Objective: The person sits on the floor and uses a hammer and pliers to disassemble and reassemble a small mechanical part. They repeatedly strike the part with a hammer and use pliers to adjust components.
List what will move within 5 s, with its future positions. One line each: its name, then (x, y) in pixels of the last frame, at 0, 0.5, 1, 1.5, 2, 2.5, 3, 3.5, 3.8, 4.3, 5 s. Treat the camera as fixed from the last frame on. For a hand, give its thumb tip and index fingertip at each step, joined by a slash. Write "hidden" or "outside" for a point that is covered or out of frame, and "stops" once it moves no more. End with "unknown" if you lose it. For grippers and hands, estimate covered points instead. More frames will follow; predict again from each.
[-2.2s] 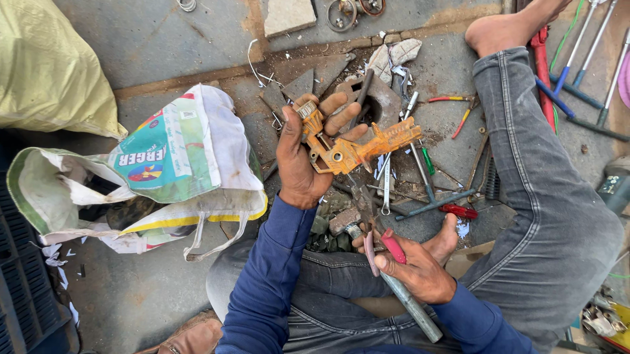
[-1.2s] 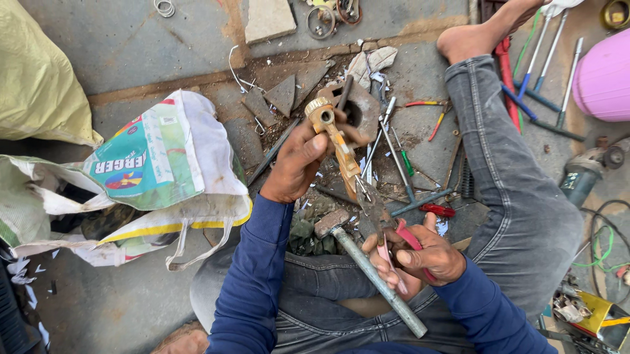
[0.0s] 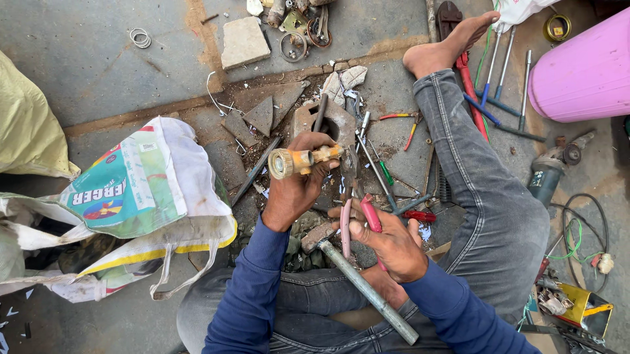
orange spray gun body: (301, 159) (308, 163) (307, 165) (293, 153) (310, 135) (295, 135) (312, 134) (316, 131) (288, 115) (318, 127) (328, 143)
pliers with red and pink handles: (354, 197) (356, 194) (354, 191) (339, 187) (334, 161) (334, 162) (332, 163) (328, 172) (273, 128) (294, 137) (292, 139)
left hand: (336, 158)/(329, 143) (338, 163)/(333, 145) (343, 166)/(334, 147) (320, 153)/(318, 145) (340, 172)/(327, 158) (344, 181)/(342, 165) (330, 183)/(347, 178) (337, 181)/(344, 184) (302, 147)/(295, 145) (309, 155)/(295, 150) (295, 154)/(284, 135)
right hand: (353, 225)/(336, 211) (351, 222)/(339, 206) (348, 220)/(336, 203) (328, 226)/(323, 209) (323, 184)/(333, 166) (315, 184)/(322, 175) (326, 196)/(316, 195) (329, 194)/(308, 205) (350, 223)/(359, 218) (364, 231)/(375, 225) (333, 268)/(336, 268)

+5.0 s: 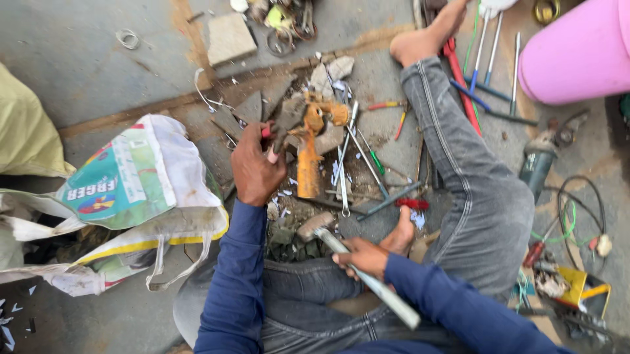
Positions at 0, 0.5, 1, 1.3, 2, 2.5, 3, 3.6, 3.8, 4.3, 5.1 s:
orange spray gun body: (313, 133) (312, 144) (297, 124) (306, 135) (306, 137) (305, 135) (301, 132) (311, 119) (303, 123) (296, 127) (274, 129)
pliers with red and pink handles: (278, 130) (281, 132) (267, 122) (279, 128) (287, 129) (283, 124) (277, 123) (284, 128) (273, 125) (268, 142) (286, 152)
hammer with metal pipe handle: (360, 269) (535, 181) (382, 222) (548, 171) (519, 179) (383, 214) (360, 217) (343, 195) (365, 234) (360, 264) (341, 269)
left hand: (282, 145)/(269, 126) (269, 149)/(257, 132) (259, 145)/(243, 130) (268, 151)/(257, 131) (272, 154)/(261, 132) (276, 157)/(258, 127) (270, 150)/(254, 124) (275, 152)/(258, 127) (270, 142)/(254, 122) (295, 158)/(290, 131) (301, 184)/(295, 166)
right hand: (326, 257)/(330, 258) (505, 200)/(506, 170) (393, 230)/(391, 213) (479, 190)/(478, 172) (457, 209)/(450, 192) (397, 226)/(399, 216) (371, 216)/(380, 211) (369, 205)/(373, 195) (373, 234)/(381, 239) (344, 253)/(356, 252) (337, 231)/(348, 213)

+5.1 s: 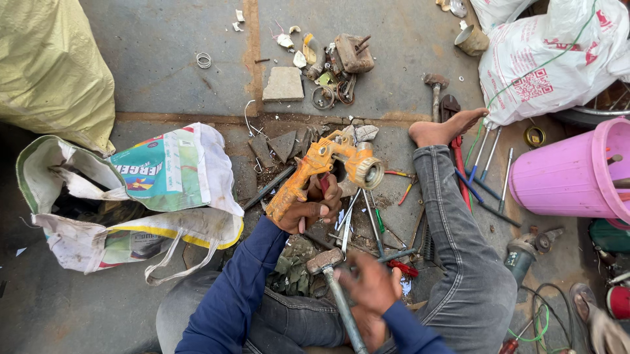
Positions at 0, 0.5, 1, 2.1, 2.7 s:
orange spray gun body: (318, 162) (333, 170) (353, 169) (348, 178) (351, 192)
pliers with red and pink handles: (322, 184) (313, 215) (332, 200) (327, 172) (329, 182)
left hand: (328, 214)/(324, 198) (333, 227)/(342, 215) (350, 219)/(345, 204) (339, 187)/(333, 170) (329, 201)/(328, 170)
right hand: (333, 273)/(347, 259) (335, 202)/(370, 153) (396, 176)/(411, 151) (374, 192)/(390, 161) (362, 197)/(380, 176)

